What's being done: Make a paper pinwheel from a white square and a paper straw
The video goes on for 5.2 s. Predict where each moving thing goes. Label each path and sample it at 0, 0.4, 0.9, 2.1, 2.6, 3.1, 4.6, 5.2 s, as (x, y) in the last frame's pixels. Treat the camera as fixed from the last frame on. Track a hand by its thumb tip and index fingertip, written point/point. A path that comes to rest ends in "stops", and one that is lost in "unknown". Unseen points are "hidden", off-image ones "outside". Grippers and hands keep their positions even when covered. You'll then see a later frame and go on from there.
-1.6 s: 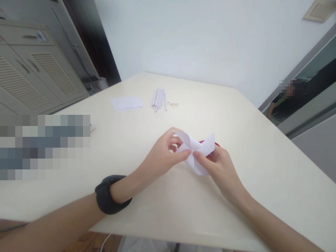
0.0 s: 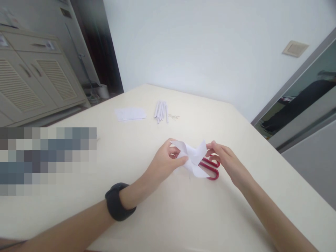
white paper pinwheel: (191, 157) (177, 141) (176, 137) (194, 162) (196, 166) stops
small white-headed pin: hidden hidden hidden (208, 143) (200, 170) (199, 169) hidden hidden
left hand: (189, 157)/(185, 149) (176, 141)/(171, 136) (174, 137)/(169, 134) (191, 162)/(190, 154) (191, 164)/(196, 162) (191, 166)/(199, 162) (188, 167)/(195, 166) (189, 168)/(196, 166)
right hand: (213, 143)/(203, 153) (183, 122)/(184, 120) (175, 115)/(176, 113) (211, 139)/(212, 141) (208, 176)/(212, 180) (206, 176)/(207, 179) (203, 175)/(199, 179) (202, 175)/(198, 181)

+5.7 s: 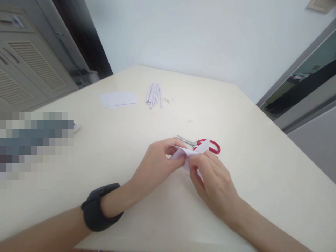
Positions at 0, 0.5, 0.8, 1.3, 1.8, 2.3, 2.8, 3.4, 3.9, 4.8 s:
left hand: (183, 156)/(191, 155) (185, 157)/(191, 158) (185, 156)/(183, 144) (186, 156)/(181, 144) (187, 156)/(182, 146) (188, 155)/(182, 146) (187, 153)/(185, 144) (185, 151)/(184, 136) (183, 154)/(186, 140) (183, 154)/(186, 140)
right hand: (198, 166)/(192, 175) (195, 167)/(189, 174) (195, 168)/(190, 176) (195, 167)/(191, 174) (198, 169)/(191, 173) (198, 169)/(193, 177) (193, 170)/(189, 170) (200, 163)/(197, 166) (193, 164)/(198, 170) (196, 163)/(197, 170)

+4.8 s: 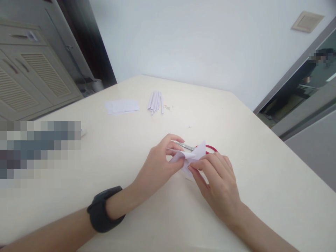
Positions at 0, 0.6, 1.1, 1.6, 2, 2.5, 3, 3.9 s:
white paper pinwheel: (189, 158) (189, 157) (190, 157) (191, 157) (191, 158) (197, 163) (198, 164) (198, 156)
small white-headed pin: (188, 164) (188, 164) (188, 165) (190, 165) (189, 158) (192, 163) (194, 160) (197, 156)
left hand: (183, 158)/(185, 145) (184, 158)/(184, 145) (183, 158)/(185, 147) (187, 160)/(188, 149) (189, 155)/(185, 144) (194, 159)/(191, 143) (197, 162)/(194, 143) (185, 143)/(191, 141)
right hand: (195, 166)/(196, 174) (193, 167)/(197, 175) (192, 167)/(196, 176) (191, 166)/(195, 170) (210, 149)/(207, 146) (196, 164)/(192, 157) (197, 164)/(192, 156) (201, 159)/(197, 162)

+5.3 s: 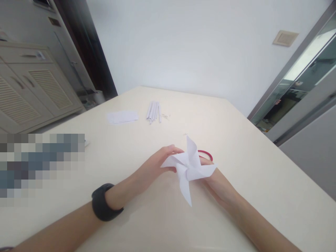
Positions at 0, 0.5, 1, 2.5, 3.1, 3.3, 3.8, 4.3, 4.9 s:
white paper pinwheel: (188, 167) (185, 173) (187, 170) (188, 155) (193, 161) (193, 164) (188, 164) (187, 163) (188, 167)
small white-headed pin: (187, 169) (182, 174) hidden (190, 159) (185, 162) (183, 163) hidden hidden (188, 167)
left hand: (175, 148)/(186, 154) (179, 152)/(186, 158) (187, 167)/(191, 152) (177, 163)/(183, 148) (178, 160)/(181, 156) (179, 164)/(183, 163) (181, 164)/(183, 167) (181, 166)/(183, 168) (184, 165)/(183, 169)

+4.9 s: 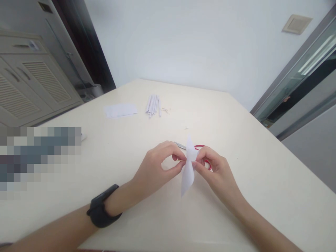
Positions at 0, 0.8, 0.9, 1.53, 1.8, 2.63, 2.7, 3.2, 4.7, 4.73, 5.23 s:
white paper pinwheel: (190, 162) (187, 159) (187, 159) (187, 157) (188, 160) (196, 163) (197, 161) (195, 163) (182, 175) (182, 175) (183, 162)
small white-headed pin: (189, 162) (189, 159) (189, 160) (190, 158) (188, 159) (189, 162) (189, 161) hidden (182, 172) (181, 172) (184, 161)
left hand: (184, 160)/(184, 165) (185, 160)/(185, 162) (186, 161)/(186, 162) (185, 160)/(183, 160) (185, 159)/(185, 161) (185, 164)/(187, 162) (185, 163)/(187, 162) (182, 159)/(187, 162) (185, 165)/(177, 170) (185, 167)/(176, 170) (183, 162)/(186, 160)
right hand: (193, 162)/(197, 167) (207, 151)/(203, 159) (205, 153)/(202, 160) (196, 162)/(194, 162) (194, 161)/(194, 162) (194, 164)/(198, 166) (195, 162)/(195, 162) (193, 164)/(189, 164) (199, 154)/(193, 160) (200, 153)/(193, 159) (206, 152)/(201, 153)

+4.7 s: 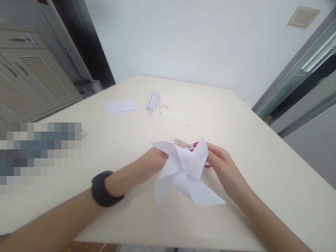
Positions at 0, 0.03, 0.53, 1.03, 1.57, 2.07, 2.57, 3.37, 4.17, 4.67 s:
white paper pinwheel: (184, 170) (184, 170) (185, 158) (182, 156) (181, 149) (182, 151) (183, 152) (183, 149) stops
small white-headed pin: (184, 167) (183, 168) (186, 157) (183, 155) (183, 148) hidden hidden (185, 149) stops
left hand: (187, 161)/(179, 165) (187, 162)/(178, 166) (185, 158)/(188, 156) (183, 157)/(189, 157) (180, 155)/(183, 156) unknown
right hand: (202, 149)/(195, 156) (202, 149)/(194, 155) (209, 148)/(203, 149) (196, 157)/(192, 153) (195, 157)/(194, 153) (193, 161)/(190, 160) (195, 159)/(191, 157) (195, 159)/(192, 159) (200, 152)/(197, 145) (194, 163)/(192, 160)

